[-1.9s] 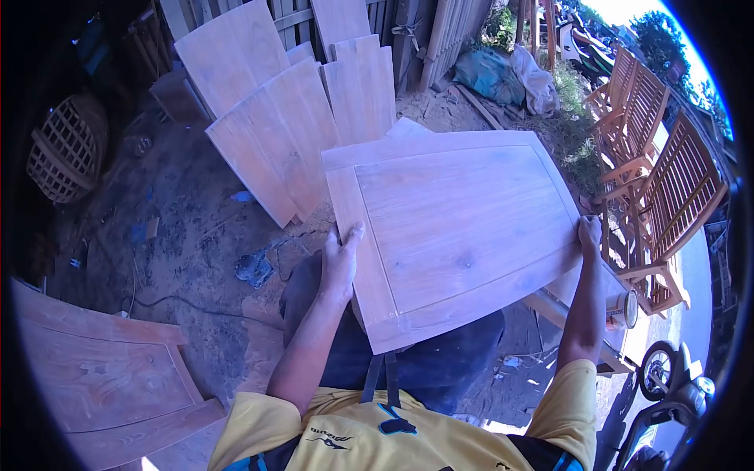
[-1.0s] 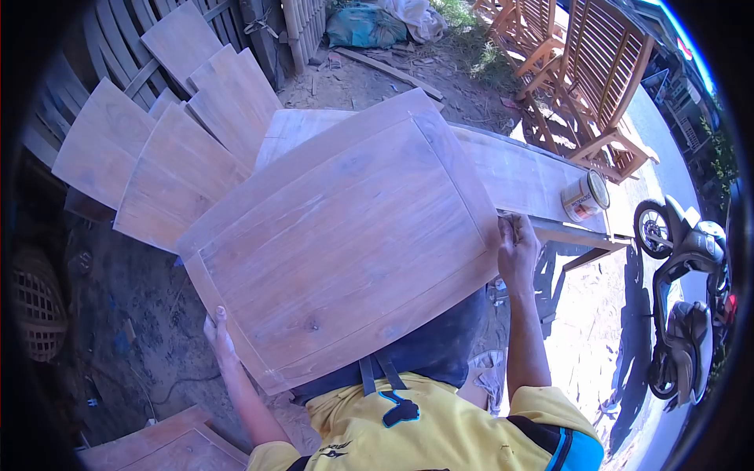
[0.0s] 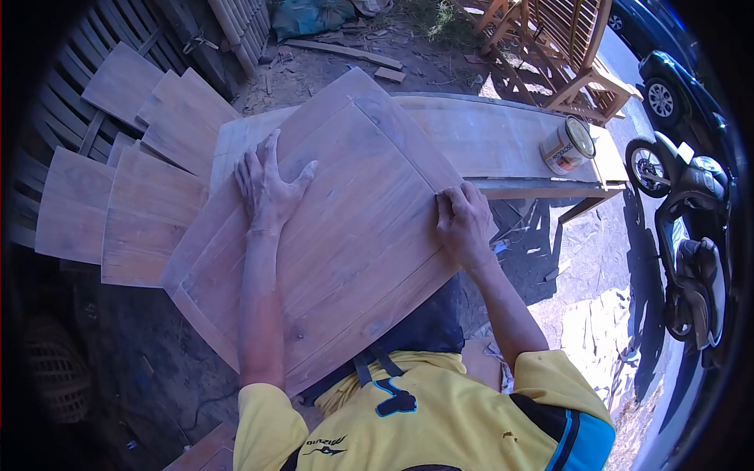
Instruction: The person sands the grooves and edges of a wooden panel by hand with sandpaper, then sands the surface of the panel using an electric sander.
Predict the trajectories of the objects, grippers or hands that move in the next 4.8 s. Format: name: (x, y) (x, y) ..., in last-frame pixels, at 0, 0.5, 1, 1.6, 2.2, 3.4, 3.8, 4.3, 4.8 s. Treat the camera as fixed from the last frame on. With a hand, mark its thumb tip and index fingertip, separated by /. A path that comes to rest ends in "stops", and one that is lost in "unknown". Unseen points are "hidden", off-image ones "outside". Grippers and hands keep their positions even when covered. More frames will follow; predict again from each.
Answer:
framed wooden panel: (324, 230) (309, 234) (305, 233) (322, 231) (329, 231) hidden (288, 255) (283, 265) (283, 261)
folded sandpaper: (441, 195) (404, 159) (390, 141) (447, 207) (449, 211) (315, 124) hidden hidden hidden
right hand: (441, 196)/(444, 195) (407, 159)/(411, 159) (391, 140)/(396, 142) (451, 210)/(453, 209) (453, 215)/(455, 212) (330, 123)/(315, 123) (255, 199)/(243, 200) (214, 241)/(201, 247) (214, 242)/(205, 246)

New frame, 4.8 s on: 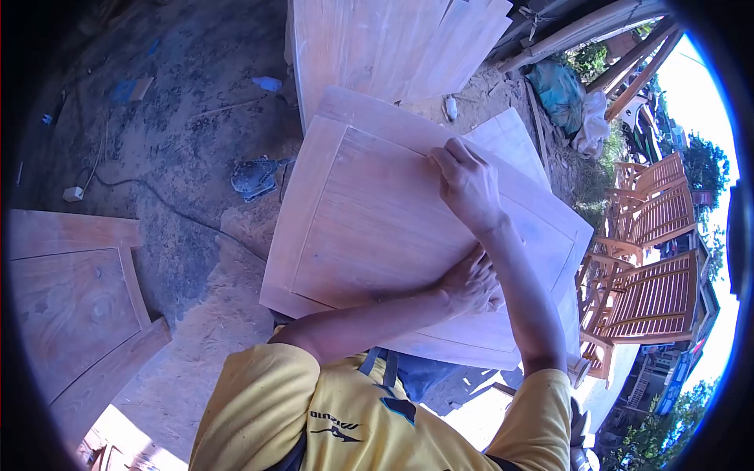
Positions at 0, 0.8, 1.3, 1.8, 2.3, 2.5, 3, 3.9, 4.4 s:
framed wooden panel: (418, 230) (420, 230) (446, 245) (464, 251) (481, 255) (482, 255) (485, 255) (501, 273) (501, 274)
folded sandpaper: hidden hidden hidden hidden (576, 245) (569, 258) (576, 246) (525, 336) (515, 358)
left hand: (496, 295)/(512, 266) (506, 285)/(525, 258) (503, 300)/(526, 263) (502, 301)/(529, 266) (500, 298)/(531, 267) unknown
right hand: (446, 170)/(439, 161) (390, 145)/(388, 139) (523, 214)/(521, 201) (554, 226)/(551, 218) (580, 249)/(579, 247) (571, 260)/(569, 259) (578, 250)/(576, 250) (524, 340)/(526, 338) (515, 358)/(515, 358)

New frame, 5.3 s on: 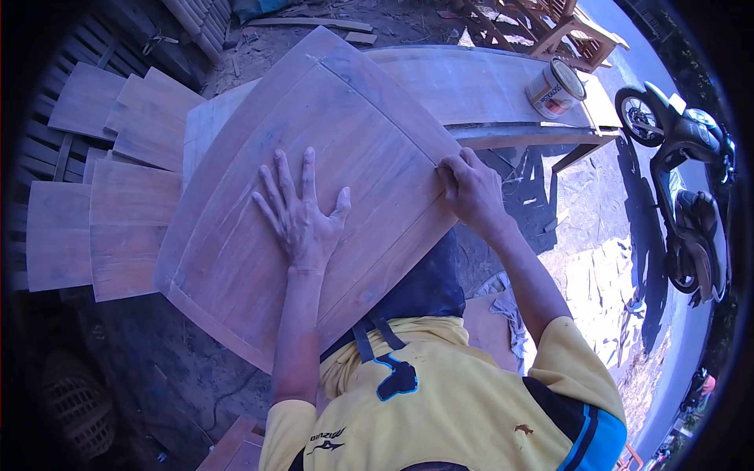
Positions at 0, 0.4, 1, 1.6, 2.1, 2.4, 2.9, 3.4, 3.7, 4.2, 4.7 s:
framed wooden panel: (306, 194) (308, 196) (310, 198) (316, 211) (312, 216) (301, 224) (294, 217) (302, 220) (302, 220) (289, 234) (256, 196)
folded sandpaper: (441, 167) (426, 151) (455, 188) (472, 164) (400, 236) (410, 230) (338, 276) (515, 68) (494, 85) (495, 98) (495, 98)
right hand: (442, 171)/(445, 168) (429, 151)/(431, 149) (459, 196)/(455, 190) (461, 206)/(439, 190) (392, 280)/(373, 272) (430, 239)/(406, 230) (325, 244)/(321, 244) (496, 71)/(509, 65) (476, 75)/(483, 63) (415, 114)/(418, 96) (392, 42)/(407, 45)

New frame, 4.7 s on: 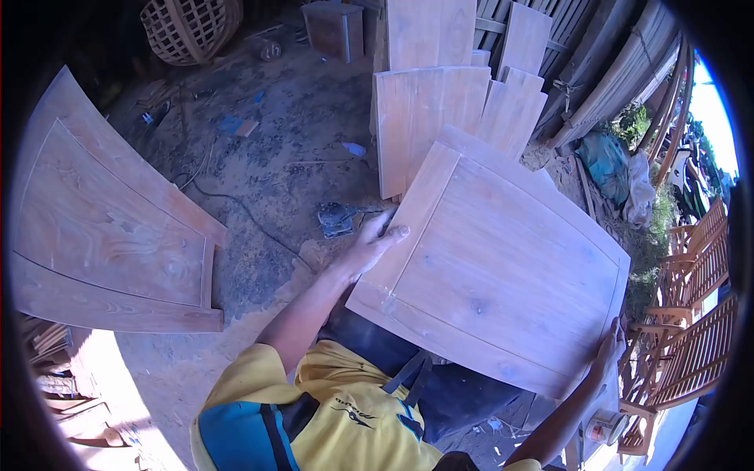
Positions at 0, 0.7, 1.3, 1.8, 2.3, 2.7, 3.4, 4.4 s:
framed wooden panel: (507, 259) (529, 256) (532, 253) (527, 245) (542, 247) (542, 247) (542, 247) (542, 269)
electric palm sander: (336, 219) (336, 219) (334, 225) (315, 265) (378, 316) (469, 334) (532, 381) (594, 278)
left hand: (409, 227)/(411, 209) (414, 179)/(410, 180) (342, 230)/(332, 205) (323, 283)/(314, 240) (372, 337)/(398, 277) (454, 382)/(486, 337) (521, 408)/(542, 368) (464, 212)/(456, 192)
right hand: (616, 318)/(612, 326) (615, 307)/(621, 312) (614, 307)/(620, 315) (600, 273)/(613, 256) (361, 347)/(405, 279) (428, 368)/(488, 323) (513, 392)/(550, 359) (598, 267)/(620, 261)

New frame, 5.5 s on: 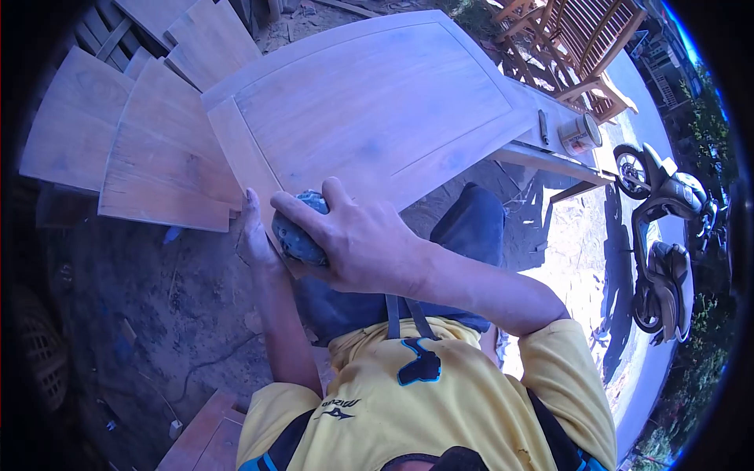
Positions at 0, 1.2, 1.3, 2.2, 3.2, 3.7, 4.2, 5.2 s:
framed wooden panel: (359, 124) (337, 128) (329, 126) (340, 125) (345, 124) (347, 124) (361, 114) (377, 114)
electric palm sander: (302, 230) (285, 59) (325, 36) (240, 82) (293, 69) (312, 36) (367, 16) (323, 59)
left hand: (253, 192)/(290, 179) (279, 212)/(266, 179) (279, 213)/(266, 181) (281, 213)/(265, 179) (281, 212)/(268, 181) (279, 215)/(269, 186) (279, 212)/(265, 184) (265, 213)/(264, 198)
right hand: (318, 252)/(292, 181) (266, 59)/(280, 17) (308, 27)/outside (228, 79)/(229, 40) (285, 65)/(290, 24) (298, 29)/(315, 1) (354, 11)/outside (313, 54)/(315, 21)

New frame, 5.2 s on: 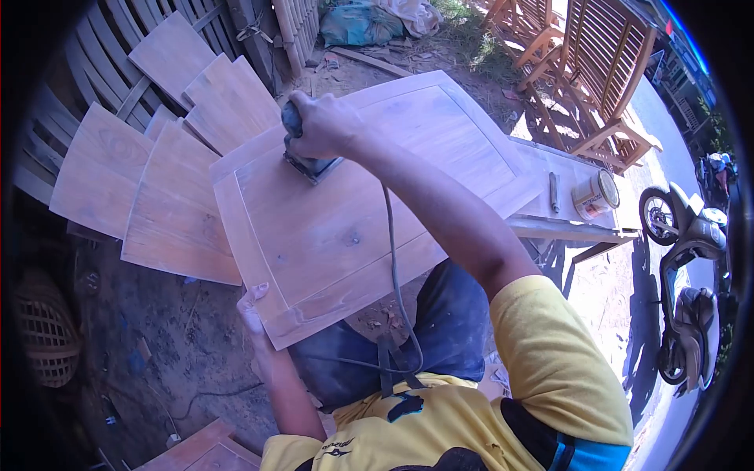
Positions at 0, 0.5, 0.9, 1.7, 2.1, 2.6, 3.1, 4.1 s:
framed wooden panel: (363, 198) (353, 206) (345, 212) (335, 206) (343, 205) (339, 217) (365, 201) (374, 193)
electric palm sander: (306, 144) (435, 103) (391, 148) (254, 278) (242, 294) (446, 178) (327, 280) (342, 164)
left hand: (259, 286)/(263, 269) (265, 287)/(264, 263) (259, 278)/(267, 260) (228, 284)/(262, 254) (231, 288)/(264, 257) (256, 275)/(265, 255) stops
right hand: (295, 141)/(299, 102) (428, 95)/(441, 61) (384, 141)/(398, 96) (258, 292)/(230, 241) (252, 306)/(223, 255) (440, 170)/(460, 124) (334, 302)/(316, 237) (334, 173)/(332, 123)

